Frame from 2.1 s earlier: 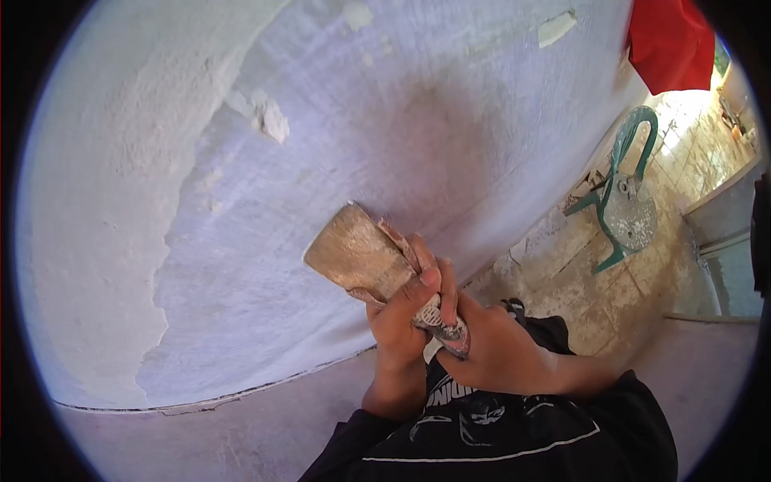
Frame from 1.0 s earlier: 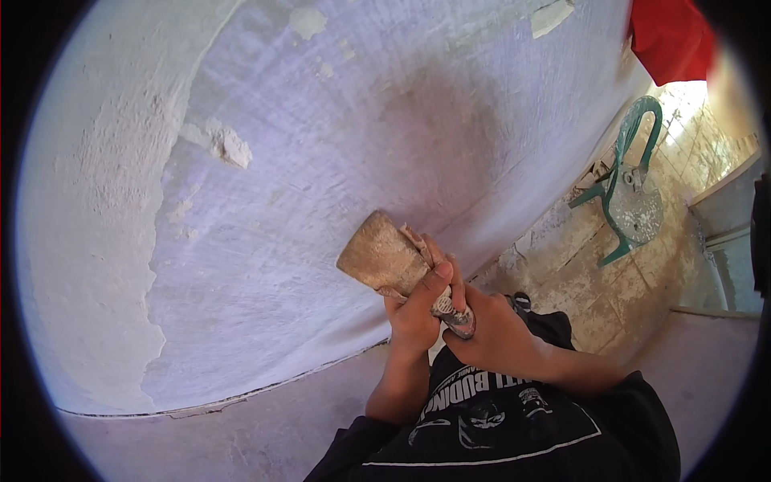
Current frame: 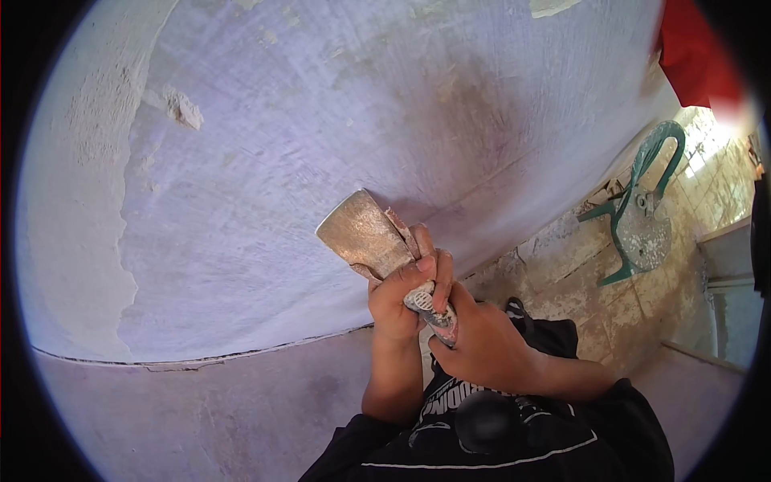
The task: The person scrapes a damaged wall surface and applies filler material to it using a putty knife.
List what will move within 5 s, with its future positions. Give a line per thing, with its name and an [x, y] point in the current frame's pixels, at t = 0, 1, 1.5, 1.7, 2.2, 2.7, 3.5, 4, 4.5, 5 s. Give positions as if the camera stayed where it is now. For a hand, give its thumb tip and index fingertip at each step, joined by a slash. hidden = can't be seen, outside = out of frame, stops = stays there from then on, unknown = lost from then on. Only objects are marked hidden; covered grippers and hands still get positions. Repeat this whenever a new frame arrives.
metal putty knife: [385, 255] [382, 253] [368, 238] [375, 251] [381, 249] [386, 230] [479, 330] [480, 395] [513, 404] [567, 365]
folded reddish sandpaper: [402, 231] [400, 227] [386, 210] [390, 225] [395, 227] [383, 204] hidden hidden hidden [556, 390]
left hand: [421, 257]/[417, 251] [425, 254]/[403, 212] [416, 242]/[397, 203] [412, 246]/[411, 245] [405, 242]/[412, 244] [434, 233]/[433, 235] [496, 366]/[485, 351] [479, 407]/[481, 407] [522, 421]/[521, 418] [567, 367]/[569, 368]
right hand: [437, 339]/[445, 295] [441, 335]/[445, 290] [444, 330]/[446, 279] [442, 333]/[444, 282] [444, 334]/[447, 287] [436, 295]/[433, 248] [467, 380]/[467, 358] [485, 399]/[488, 384] [511, 396]/[511, 384] [559, 349]/[554, 333]

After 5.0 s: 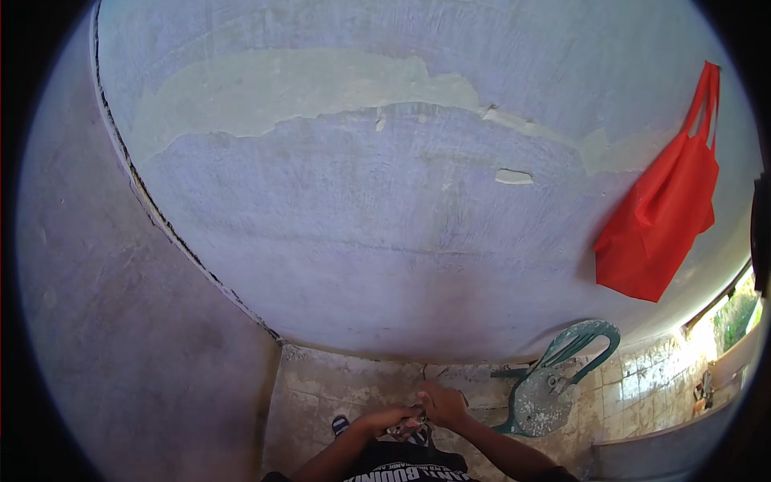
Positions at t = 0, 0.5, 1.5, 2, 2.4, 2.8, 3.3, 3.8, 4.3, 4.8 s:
metal putty knife: [422, 412] [391, 303] [385, 249] [387, 241] [386, 239] [378, 231] [379, 223] stops
folded reddish sandpaper: [404, 428] [368, 335] hidden hidden hidden hidden hidden hidden hidden hidden
left hand: [421, 411]/[422, 418] [397, 344]/[388, 335] [385, 311]/[385, 295] [389, 298]/[389, 294] [388, 293]/[391, 290] [379, 283]/[382, 281] [388, 286]/[389, 278] [388, 284]/[388, 275] [389, 281]/[387, 272] [383, 285]/[385, 276]
right hand: [422, 392]/[424, 384] [365, 316]/[373, 312] [342, 264]/[360, 254] [344, 258]/[363, 251] [346, 254]/[367, 249] [337, 250]/[359, 245] [338, 250]/[363, 240] [339, 250]/[363, 243] [340, 248]/[363, 241] [347, 243]/[362, 241]

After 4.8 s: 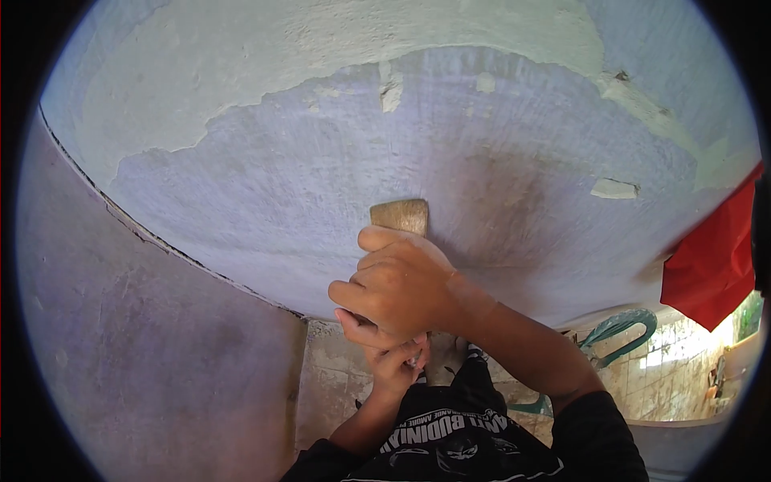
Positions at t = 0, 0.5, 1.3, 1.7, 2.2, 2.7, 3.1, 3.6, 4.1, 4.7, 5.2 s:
metal putty knife: [400, 253] [398, 255] [394, 239] [435, 259] [449, 287] [417, 357] [414, 326] [397, 264] [391, 257] stops
folded reddish sandpaper: hidden hidden hidden hidden hidden [403, 354] [375, 352] hidden hidden hidden hidden
left hand: [411, 339]/[413, 323] [408, 337]/[408, 315] [402, 337]/[407, 321] [431, 346]/[437, 334] [426, 343]/[428, 335] [418, 373]/[413, 366] [403, 371]/[395, 352] [389, 334]/[393, 316] [393, 332]/[395, 304] [388, 329]/[393, 299] [388, 318]/[407, 311]
right hand: [350, 306]/[374, 302] [343, 311]/[373, 303] [325, 310]/[365, 296] [370, 315]/[402, 308] [401, 302]/[418, 301] [425, 349]/[424, 342] [402, 335]/[391, 316] [365, 318]/[382, 300] [360, 313]/[380, 294] [362, 313]/[384, 297] [366, 309]/[388, 292]

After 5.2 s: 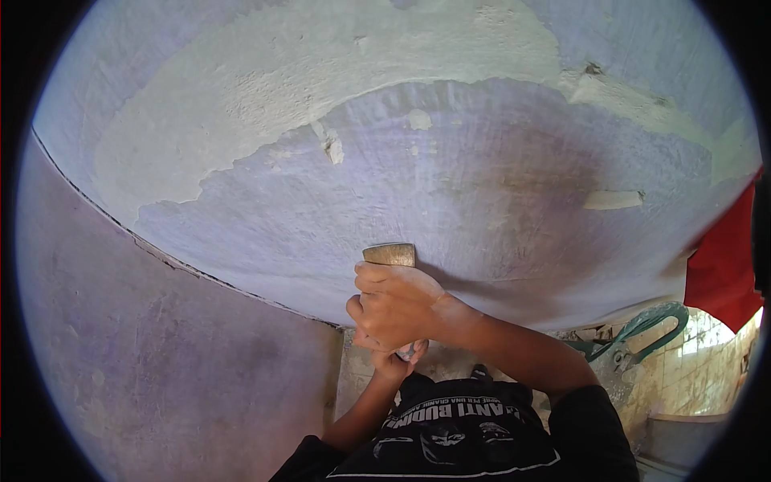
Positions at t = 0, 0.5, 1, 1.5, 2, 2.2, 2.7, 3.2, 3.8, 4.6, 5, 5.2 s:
metal putty knife: [393, 284] [388, 279] [389, 279] [395, 287] [398, 293] [399, 289] [406, 303] [392, 303] [353, 272] [347, 262] [346, 251] [344, 256]
left hand: [393, 337]/[413, 329] [390, 350]/[408, 327] [389, 347]/[406, 318] [394, 348]/[410, 322] [395, 350]/[408, 327] [398, 349]/[413, 325] [402, 352]/[422, 342] [389, 372]/[383, 337] [373, 339]/[377, 334] [360, 341]/[368, 337] [351, 349]/[362, 351] [354, 354]/[366, 362]
right hand: [369, 331]/[388, 314] [359, 336]/[376, 322] [360, 334]/[378, 319] [365, 336]/[382, 322] [368, 336]/[387, 324] [371, 336]/[389, 327] [377, 339]/[391, 326] [361, 345]/[359, 329] [301, 323]/[317, 306] [297, 309]/[328, 310] [294, 311]/[317, 308] [300, 312]/[323, 311]

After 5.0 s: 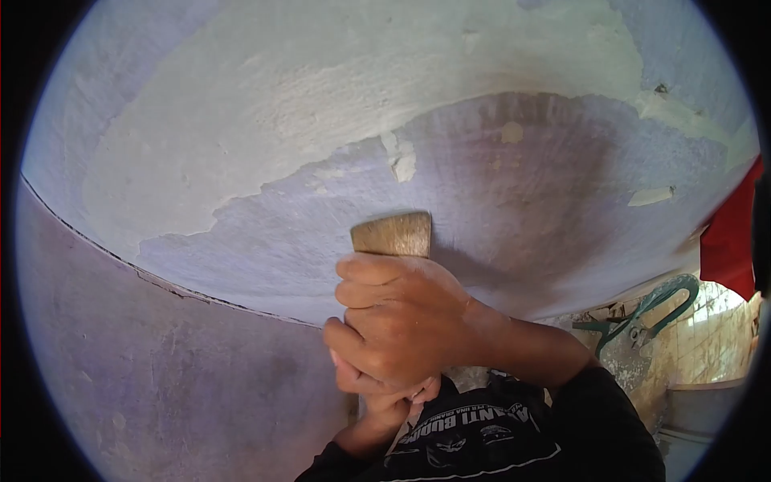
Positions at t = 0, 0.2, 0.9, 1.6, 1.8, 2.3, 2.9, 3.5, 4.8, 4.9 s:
metal putty knife: [393, 271] [392, 277] [407, 282] [402, 271] [406, 263] [462, 351] [542, 340] [541, 361] [547, 371] [546, 362]
folded reddish sandpaper: hidden hidden hidden hidden hidden [418, 372] [505, 380] [499, 370] [492, 374] [505, 376]
left hand: [408, 372]/[417, 371] [414, 378]/[424, 382] [431, 395]/[443, 395] [434, 384]/[442, 384] [431, 372]/[441, 370] [447, 387]/[435, 380] [514, 393]/[507, 378] [489, 358]/[483, 383] [487, 385]/[484, 366] [497, 390]/[496, 370]
right hand: [350, 348]/[379, 342] [355, 346]/[383, 342] [360, 357]/[392, 348] [360, 353]/[391, 344] [364, 343]/[393, 336] [473, 359]/[465, 361] [532, 358]/[515, 365] [548, 383]/[550, 373] [550, 391]/[550, 379] [550, 381]/[552, 374]

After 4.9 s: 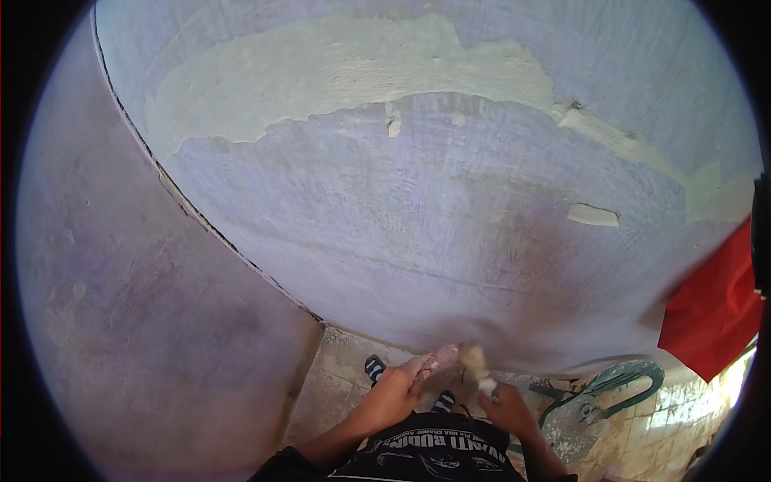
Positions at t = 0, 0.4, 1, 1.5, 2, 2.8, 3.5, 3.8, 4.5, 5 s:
metal putty knife: [482, 376] [482, 386] [471, 299] [413, 200] [392, 193] [402, 190] [405, 191] [399, 186] [410, 187] [386, 189]
folded reddish sandpaper: [437, 363] [425, 362] [379, 336] [439, 309] [404, 311] [384, 315] [439, 332] [393, 315] [373, 289] [424, 309]
left hand: [425, 372]/[431, 355] [419, 369]/[422, 355] [370, 350]/[388, 319] [415, 256]/[442, 252] [383, 272]/[410, 248] [382, 271]/[403, 242] [404, 295]/[434, 275] [373, 284]/[398, 261] [382, 255]/[399, 211] [391, 287]/[413, 263]
right hand: [480, 394]/[485, 391] [471, 407]/[477, 410] [462, 353]/[457, 313] [386, 286]/[373, 273] [335, 281]/[341, 271] [331, 275]/[341, 269] [356, 284]/[348, 286] [342, 279]/[337, 284] [370, 298]/[383, 299] [344, 283]/[343, 292]

